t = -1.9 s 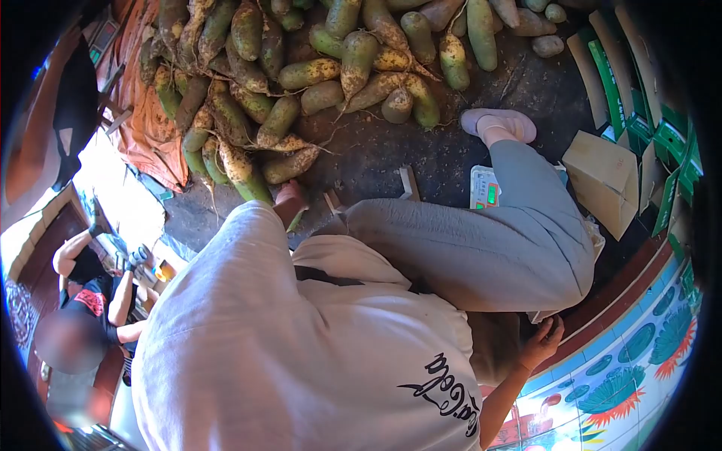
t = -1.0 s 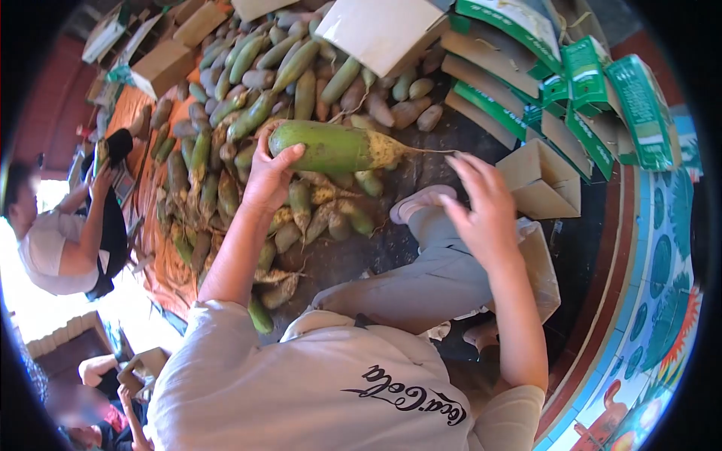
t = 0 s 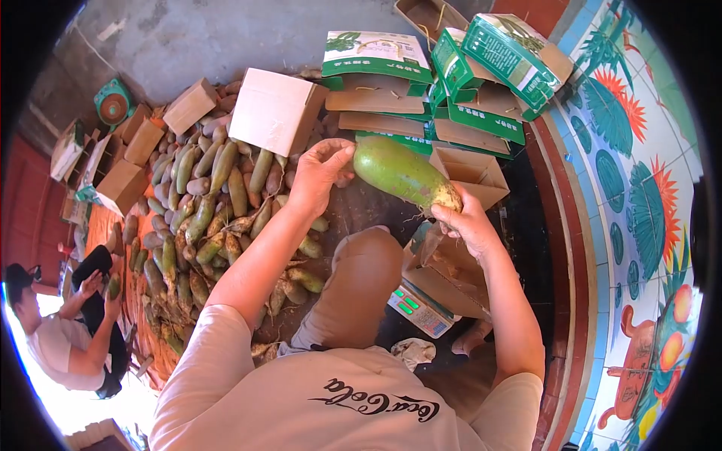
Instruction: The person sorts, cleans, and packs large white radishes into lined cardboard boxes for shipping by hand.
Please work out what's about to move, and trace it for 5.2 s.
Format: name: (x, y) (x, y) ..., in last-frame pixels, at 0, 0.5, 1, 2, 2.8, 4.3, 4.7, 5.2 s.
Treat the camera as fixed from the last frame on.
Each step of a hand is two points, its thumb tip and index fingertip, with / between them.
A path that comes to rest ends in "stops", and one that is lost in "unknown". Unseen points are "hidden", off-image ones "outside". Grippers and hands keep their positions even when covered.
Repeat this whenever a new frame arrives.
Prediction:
large green radish: (406, 175) (454, 191) (477, 202) (455, 251) hidden hidden hidden hidden
large muddy green radish: hidden hidden hidden hidden hidden (246, 385) (232, 361) (256, 221)
plastic-lined cardboard box: (449, 271) (449, 271) (449, 271) (464, 262) (457, 258) (457, 265) (455, 266) (463, 263)
left hand: (349, 148)/(350, 148) (374, 150)/(365, 150) (468, 236)/(471, 220) (429, 280)/(433, 276) (434, 290)/(432, 289) (245, 373)/(231, 377) (229, 354)/(222, 346) (236, 191)/(244, 186)
right hand: (434, 208)/(435, 191) (478, 221)/(461, 219) (495, 220)/(473, 229) (466, 257)/(470, 262) (441, 267)/(438, 257) (467, 281)/(472, 273) (460, 271)/(464, 263) (332, 220)/(305, 205)

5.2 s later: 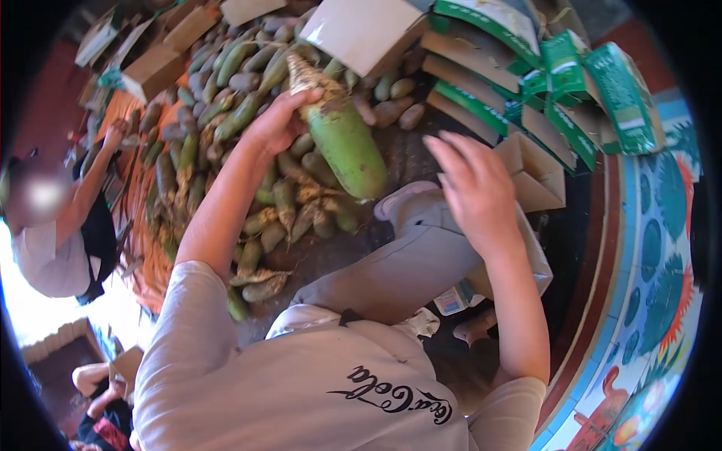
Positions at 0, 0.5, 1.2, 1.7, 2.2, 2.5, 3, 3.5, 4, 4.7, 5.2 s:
large muddy green radish: (342, 138) (520, 186) (594, 259) (567, 201) (458, 177) (451, 209) (472, 184) (457, 203) (462, 170) (482, 155) (481, 169)
crumpled white cloth: (423, 324) (423, 324) (423, 324) (423, 324) (416, 323) (413, 327) (499, 226) (465, 148) (507, 143) (523, 155) (502, 161)
left hand: (319, 92)/(327, 90) (565, 117)/(568, 156) (591, 239)/(603, 220) (567, 184)/(551, 158) (472, 171)/(462, 154) (464, 211)/(452, 192) (493, 191)/(483, 174) (482, 189)/(477, 163) (479, 178)/(471, 150) (475, 179)/(468, 135) (477, 190)/(480, 147)
right hand: (452, 175)/(435, 145) (544, 199)/(567, 174) (568, 289)/(598, 255) (555, 224)/(576, 198) (426, 325)/(433, 315) (398, 329)/(401, 318) (529, 245)/(531, 227) (485, 138)/(489, 126) (528, 137)/(519, 126) (525, 148)/(539, 135) (508, 158)/(508, 132)

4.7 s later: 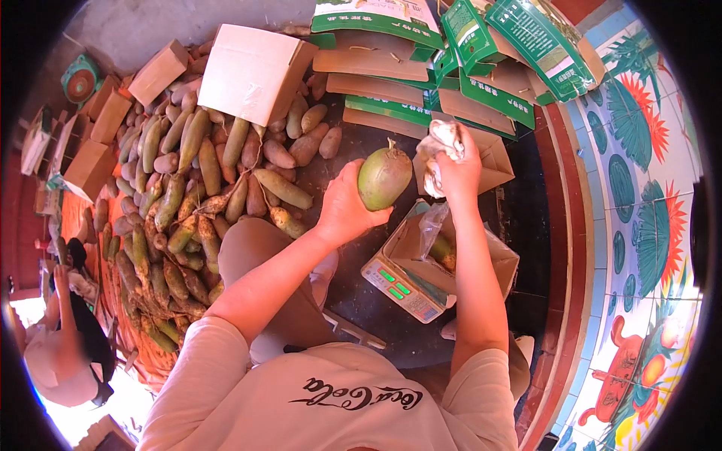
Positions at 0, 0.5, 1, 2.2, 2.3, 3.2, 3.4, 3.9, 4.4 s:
large muddy green radish: (385, 178) (387, 195) (389, 178) (376, 189) (375, 184) (340, 159) (345, 167) (348, 161) (339, 150)
crumpled white cloth: (440, 153) (406, 182) (432, 177) (429, 164) (429, 180) (376, 198) (394, 200) (403, 208) (371, 196)
left hand: (385, 207)/(364, 163) (390, 218)/(379, 172) (382, 199)/(368, 156) (386, 176)/(382, 154) (380, 167)/(378, 153) (341, 136)/(335, 129) (344, 138)/(336, 129) (331, 133)/(340, 131) (346, 143)/(342, 128)
right hand: (438, 147)/(449, 127) (400, 183)/(395, 151) (427, 163)/(431, 146) (422, 161)/(431, 140) (423, 177)/(441, 152) (369, 193)/(380, 174) (381, 184)/(386, 175) (376, 226)/(395, 185) (371, 192)/(384, 160)

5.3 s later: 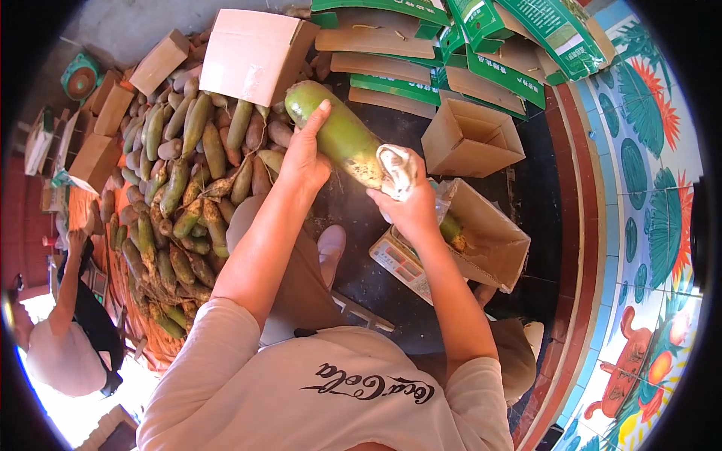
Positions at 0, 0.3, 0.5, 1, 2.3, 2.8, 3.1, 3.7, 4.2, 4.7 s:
large muddy green radish: (338, 135) (363, 128) (349, 130) (330, 118) (379, 162) (485, 217) (532, 237) (476, 233) (453, 237) (449, 238)
crumpled white cloth: (396, 171) (426, 176) (417, 162) (360, 166) (382, 269) (409, 302) stops
left hand: (323, 104)/(327, 102) (334, 100)/(345, 97) (337, 109)/(338, 101) (342, 110)/(337, 103) (364, 137)/(360, 118) (449, 187)/(440, 165) (474, 210)/(462, 188) (438, 257)/(445, 255) stops
right hand: (372, 188)/(401, 152) (417, 170)/(412, 159) (391, 175)/(412, 144) (358, 169)/(379, 131) (387, 275)/(390, 259) (441, 269)/(481, 233) (479, 265)/(513, 220) (467, 260)/(463, 223) (456, 251)/(456, 231) (454, 263)/(455, 240)

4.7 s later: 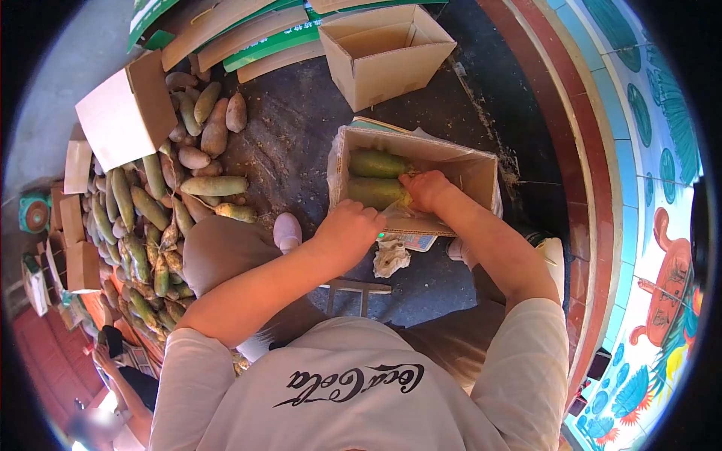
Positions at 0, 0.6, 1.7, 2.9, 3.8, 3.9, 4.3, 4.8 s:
large green radish: (378, 165) (361, 159) (386, 172) stops
large muddy green radish: (377, 193) (404, 193) stops
green radish with long root: (236, 212) (236, 212) (236, 212) (236, 212) (236, 212) (236, 212) (236, 212) (243, 254)
plastic-lined cardboard box: (415, 183) (412, 176) (415, 181) (419, 189) (398, 199) (395, 196) (395, 186) (402, 175)
left hand: (364, 235)/(370, 229) (364, 234)/(370, 226) (377, 235)/(379, 218) (383, 244)/(388, 220) (200, 338)/(198, 335) (216, 342)/(215, 340) (240, 311)/(235, 306) (272, 258)/(273, 245)
right hand: (411, 209)/(405, 179) (359, 171)/(366, 146) (416, 210)/(425, 195) (494, 212)/(499, 201) (461, 249)/(465, 237) (459, 248)/(463, 235) (446, 245)/(448, 231) (450, 245)/(454, 230)

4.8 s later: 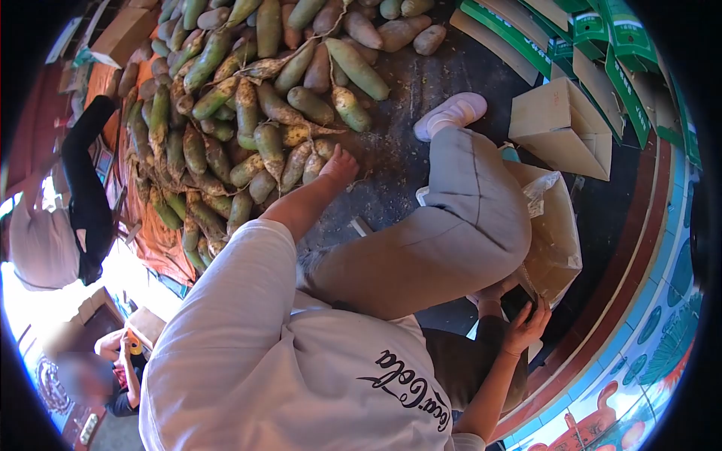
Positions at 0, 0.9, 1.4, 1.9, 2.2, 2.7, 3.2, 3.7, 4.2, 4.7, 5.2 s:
green radish with long root: (335, 152) (358, 70) (406, 81) (382, 62) (364, 66) (391, 80) (403, 80) (402, 80) (438, 67) (506, 52) (615, 310)
plastic-lined cardboard box: (547, 235) (554, 253) stops
left hand: (346, 176)/(354, 166) (328, 71)/(301, 43) (339, 90)/outside (292, 16)/outside (287, 27)/(285, 25) (309, 31)/(315, 20) (313, 25)/(318, 18) (315, 24)/(320, 21) outside/(371, 6) outside (581, 270)/(595, 249)
right hand: (532, 302)/(541, 296) (537, 203)/(559, 181) (446, 188)/(498, 106) (407, 128)/(477, 63) (381, 132)/(439, 70) (400, 139)/(454, 86) (420, 141)/(483, 86) (418, 141)/(478, 89) (463, 122)/(424, 113) (449, 155)/(517, 79) (585, 333)/(607, 305)

